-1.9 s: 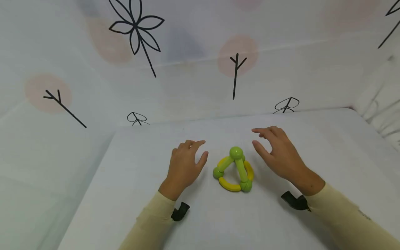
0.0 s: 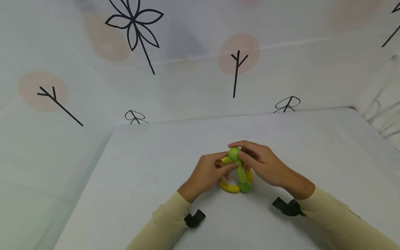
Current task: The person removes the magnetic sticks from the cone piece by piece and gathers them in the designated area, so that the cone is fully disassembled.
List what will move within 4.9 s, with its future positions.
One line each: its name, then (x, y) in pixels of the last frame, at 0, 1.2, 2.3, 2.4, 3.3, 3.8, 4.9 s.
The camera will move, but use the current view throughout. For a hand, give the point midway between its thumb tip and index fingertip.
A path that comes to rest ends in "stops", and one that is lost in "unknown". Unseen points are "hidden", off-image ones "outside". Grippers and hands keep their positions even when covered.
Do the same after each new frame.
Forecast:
green magnetic ball: (234, 153) (235, 154) (250, 140) (253, 140) (257, 149) (259, 152) (259, 152)
straight lime green magnetic stick: (241, 172) (241, 172) (241, 172) (241, 172) (241, 172) (241, 172) (260, 171)
straight lime green magnetic stick: (227, 160) (228, 161) (228, 160) (229, 160) (228, 160) (226, 162) (203, 168)
left hand: (244, 164) (243, 162) (243, 160) (242, 160) (242, 160) (237, 165) (213, 172)
right hand: (240, 152) (238, 155) (253, 141) (256, 140) (261, 147) (253, 167) (261, 179)

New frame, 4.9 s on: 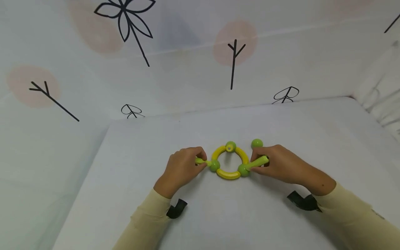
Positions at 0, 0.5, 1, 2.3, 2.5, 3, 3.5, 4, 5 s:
straight yellow magnetic stick: (230, 148) (230, 148) (230, 148) (234, 139) (235, 138) (235, 138) (238, 136) (238, 136) (286, 130)
straight lime green magnetic stick: (258, 162) (261, 168) (260, 170) (269, 174) stops
straight lime green magnetic stick: (201, 161) (203, 167) (205, 169) hidden hidden hidden hidden hidden hidden
left hand: (211, 164) (211, 170) (214, 172) (235, 145) (235, 147) stops
right hand: (259, 171) (265, 172) (265, 175) (240, 141) (242, 139) (241, 138) (243, 139) (244, 138) (288, 127)

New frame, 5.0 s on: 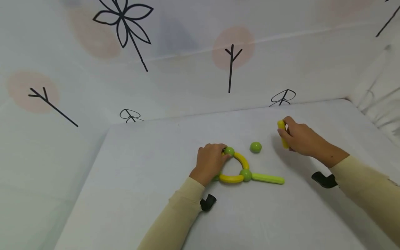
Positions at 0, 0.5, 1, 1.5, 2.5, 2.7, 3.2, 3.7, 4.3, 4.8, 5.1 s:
straight lime green magnetic stick: (268, 178) (268, 178) (268, 178) (268, 178) (261, 177) (261, 177) (261, 176) (261, 176) (269, 175) (286, 137) (295, 130)
left hand: (235, 153) (235, 153) (235, 152) (250, 161) (254, 174) stops
right hand: (285, 129) (287, 135) (284, 133) (273, 145) (264, 182) (264, 181) (265, 181) (265, 180) (268, 174) (287, 129) (300, 127)

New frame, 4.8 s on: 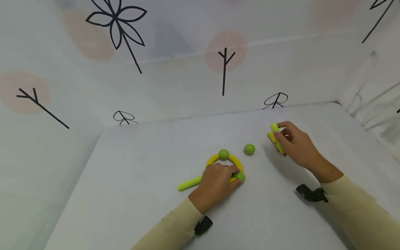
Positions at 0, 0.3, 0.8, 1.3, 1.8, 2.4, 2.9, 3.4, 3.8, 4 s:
straight lime green magnetic stick: (278, 138) (287, 132) (285, 139) (282, 141) stops
straight lime green magnetic stick: (189, 183) (189, 183) (189, 183) (189, 183) (189, 183) (185, 184) (186, 171) (198, 153) (213, 151) (217, 152)
curved yellow magnetic stick: hidden hidden hidden hidden hidden (230, 182) (225, 185) (216, 178) (209, 173) (206, 170)
curved yellow magnetic stick: (236, 161) (236, 161) (236, 161) (236, 161) (236, 161) (233, 159) (240, 173) (234, 189) (220, 203) (214, 203)
curved yellow magnetic stick: (212, 159) (212, 159) (212, 159) (212, 159) (212, 159) (213, 158) (215, 160) (224, 164) (226, 172) (226, 176)
green magnetic ball: (240, 178) (240, 177) (240, 177) (240, 178) (240, 178) (239, 177) (236, 184) (218, 195) (204, 195) (200, 193)
green magnetic ball: (224, 154) (224, 154) (224, 154) (224, 154) (224, 154) (224, 154) (229, 157) (237, 173) (234, 191) (230, 195)
left hand: (247, 178) (247, 178) (247, 178) (246, 177) (247, 178) (237, 182) (230, 184) (221, 182) (217, 174) (215, 171)
right hand: (280, 131) (292, 129) (292, 137) (289, 140) (286, 134) (235, 156) (235, 161) (241, 175) (236, 192) (234, 197)

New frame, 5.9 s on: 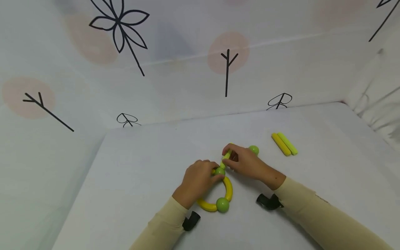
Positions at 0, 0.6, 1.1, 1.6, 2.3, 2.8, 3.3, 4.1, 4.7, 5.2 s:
straight lime green magnetic stick: (226, 159) (225, 154) (224, 154) (258, 121) (292, 128) (292, 137) (290, 139) (293, 141) stops
curved yellow magnetic stick: hidden hidden hidden hidden hidden hidden hidden (207, 171) (215, 171) (216, 172)
curved yellow magnetic stick: (229, 188) (229, 188) (229, 188) (229, 188) (229, 188) (229, 188) (229, 188) (229, 188) (233, 194) (234, 196)
green magnetic ball: (220, 172) (220, 172) (219, 172) (220, 172) (220, 172) (220, 172) (220, 173) (219, 174) (227, 176) (230, 177)
left hand: (227, 175) (227, 175) (226, 175) (227, 175) (227, 175) (227, 175) (227, 175) (214, 173) (221, 173) (224, 174)
right hand: (229, 160) (227, 159) (226, 159) (259, 125) (300, 130) (302, 140) (301, 142) (242, 164) (231, 177) (232, 180)

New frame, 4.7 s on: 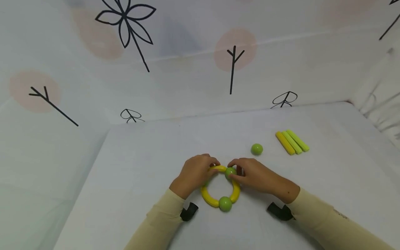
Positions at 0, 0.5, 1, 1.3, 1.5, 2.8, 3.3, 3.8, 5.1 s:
curved yellow magnetic stick: (218, 168) (220, 169) (220, 170) (219, 169) (218, 168) (211, 162) (209, 163) (215, 162) (266, 162)
curved yellow magnetic stick: (209, 199) (209, 198) (209, 199) (209, 199) (209, 198) (207, 194) (207, 194) (204, 185) (204, 180)
curved yellow magnetic stick: (236, 191) (237, 193) (237, 194) (238, 194) (239, 195) (241, 199) (241, 199) (234, 200) (221, 203)
green magnetic ball: (204, 184) hidden hidden hidden hidden hidden (203, 176) (204, 168) (211, 162)
green magnetic ball: (231, 174) (233, 175) (233, 175) (236, 174) (237, 175) (249, 182) (250, 184) (248, 188) (238, 198)
green magnetic ball: (225, 204) (225, 204) (224, 205) (225, 204) (225, 204) (224, 197) (223, 198) (217, 194) (207, 190)
left hand: (225, 171) (228, 171) (228, 172) (227, 171) (226, 169) (216, 164) (210, 175) (213, 169) (220, 163)
right hand: (234, 174) (235, 177) (237, 178) (238, 177) (239, 177) (254, 186) (248, 164) (228, 161) (273, 168)

